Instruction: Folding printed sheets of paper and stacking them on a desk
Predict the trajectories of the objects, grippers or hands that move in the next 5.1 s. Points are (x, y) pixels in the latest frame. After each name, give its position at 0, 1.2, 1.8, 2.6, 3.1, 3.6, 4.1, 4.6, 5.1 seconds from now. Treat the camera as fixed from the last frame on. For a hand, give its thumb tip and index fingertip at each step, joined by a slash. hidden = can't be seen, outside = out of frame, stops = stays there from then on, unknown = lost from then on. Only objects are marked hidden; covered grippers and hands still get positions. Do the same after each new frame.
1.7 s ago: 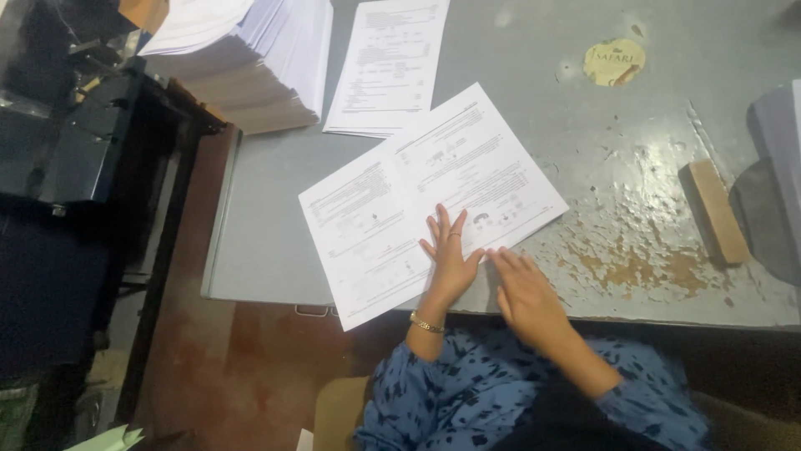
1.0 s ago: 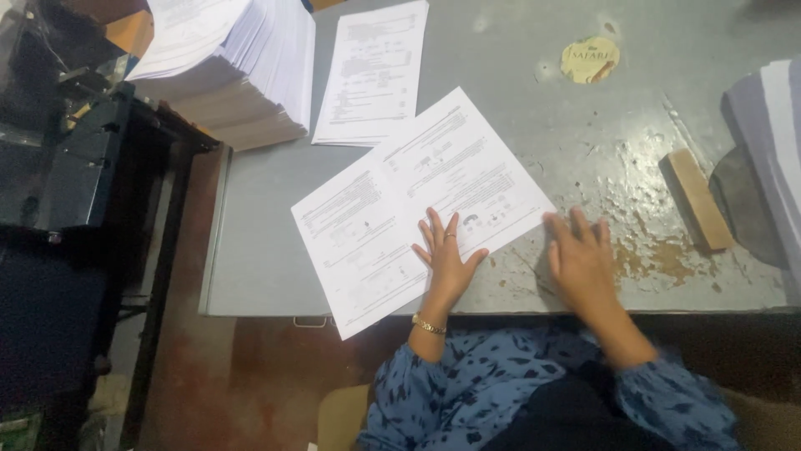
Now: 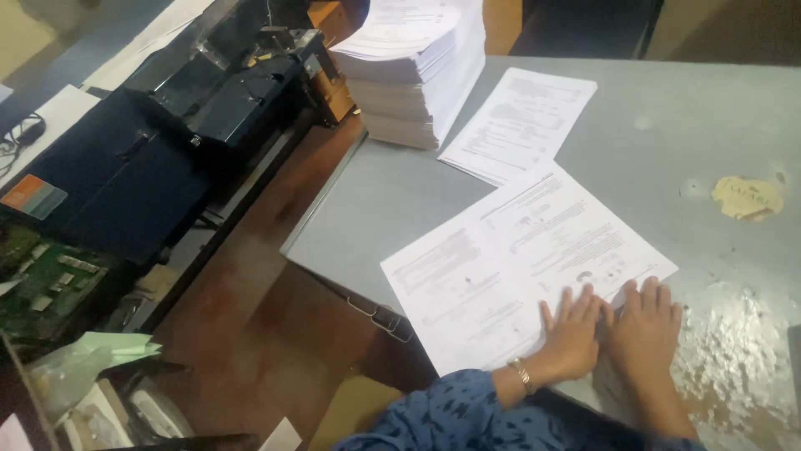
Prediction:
printed white paper sheet: (516, 273) (558, 230) (553, 236) (558, 228) (561, 227) (559, 229) (554, 237) (552, 242) (553, 235)
left hand: (590, 341)/(602, 307) (611, 291)/(631, 264) (612, 290)/(629, 263) (611, 279)/(622, 268) (605, 281)/(624, 237) (604, 284)/(624, 243) (607, 283)/(624, 247) (605, 284)/(622, 247) (602, 292)/(628, 258)
right hand: (607, 303)/(631, 281) (638, 257)/(646, 259) (696, 220)/(693, 223) (636, 268)/(635, 266) (621, 283)/(620, 286) (629, 274)/(631, 282) (669, 254)/(672, 263) (739, 234)/(723, 236) (629, 286)/(630, 283)

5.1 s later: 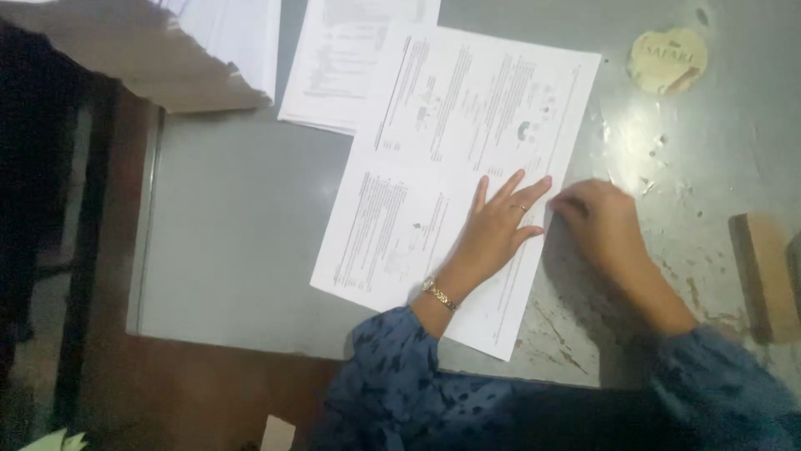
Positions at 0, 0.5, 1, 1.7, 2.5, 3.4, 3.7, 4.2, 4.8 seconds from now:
printed white paper sheet: (456, 187) (447, 183) (440, 191) (469, 238) (507, 295) (557, 365) (535, 345) (527, 324) (494, 280)
left hand: (540, 227)/(550, 177) (531, 226)/(542, 180) (529, 207)/(532, 159) (568, 259)/(562, 205) (599, 397)/(609, 322) outside (389, 404)/(416, 383) (417, 393)/(420, 371) (411, 363)/(405, 365)
right hand: (560, 199)/(558, 194) (535, 257)/(540, 252) (532, 294)/(541, 293) (556, 357)/(558, 350) (626, 305)/(611, 293) (651, 319)/(640, 301) (645, 316)/(636, 297) (641, 305)/(632, 293) (626, 289)/(639, 282)

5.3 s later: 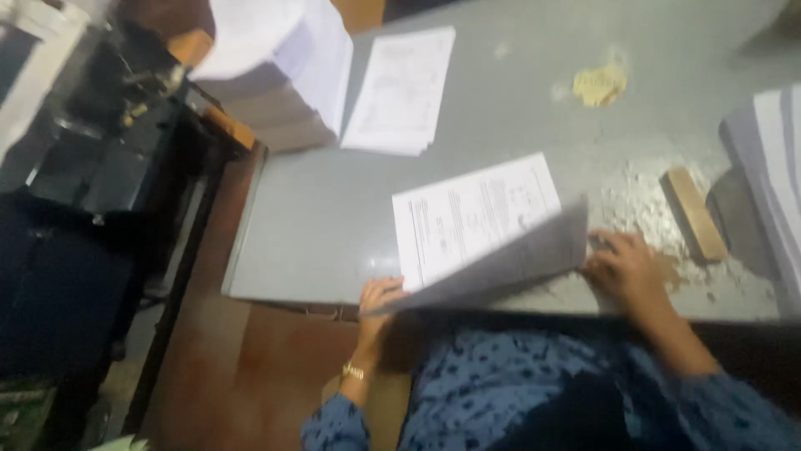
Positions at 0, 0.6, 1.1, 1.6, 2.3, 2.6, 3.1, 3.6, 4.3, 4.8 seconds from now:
printed white paper sheet: (486, 244) (479, 228) (483, 223) (485, 222) (489, 220) (490, 235) (507, 293) (493, 248) (493, 243) (499, 241)
left hand: (398, 296)/(403, 284) (407, 292)/(400, 297) (410, 290)/(402, 292) (408, 283)/(401, 286) (555, 193)/(547, 165) (550, 195)/(542, 176) (502, 221)/(478, 199) (461, 191)/(429, 188) (441, 227)/(418, 208) (429, 289)/(440, 312)
right hand: (583, 264)/(590, 262) (578, 264)/(583, 256) (574, 254)/(587, 257) (575, 253)/(586, 256) (574, 255)/(586, 258) (583, 258)/(595, 261) (569, 217)/(587, 204) (497, 218)/(491, 192) (519, 208)/(514, 171) (513, 204)/(511, 169)

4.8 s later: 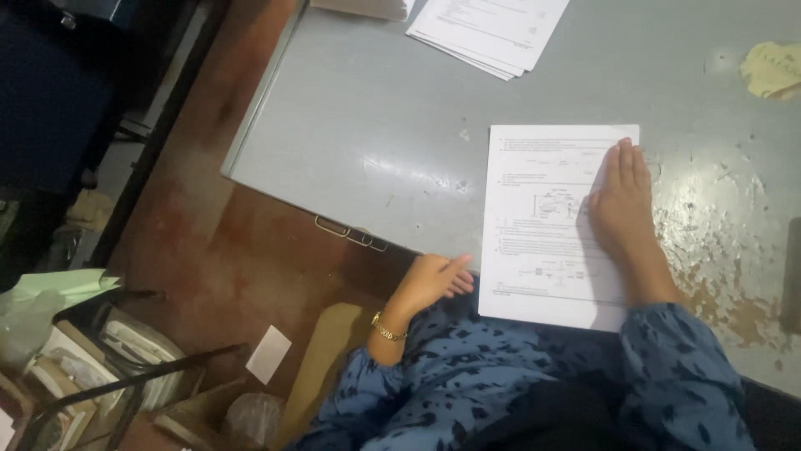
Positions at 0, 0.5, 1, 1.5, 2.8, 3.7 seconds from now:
printed white paper sheet: (561, 225) (525, 190) (517, 177) (517, 178) (511, 229) (546, 272)
left hand: (471, 260)/(470, 283) (446, 200)/(435, 197) (561, 168)/(573, 139) (585, 181)/(577, 139) (458, 298)/(510, 279) (469, 309)/(470, 303)
right hand: (600, 191)/(616, 147) (574, 161)/(594, 125) (585, 178)/(582, 157) (547, 307)/(546, 282) (624, 203)/(626, 173) (584, 351)/(557, 351)

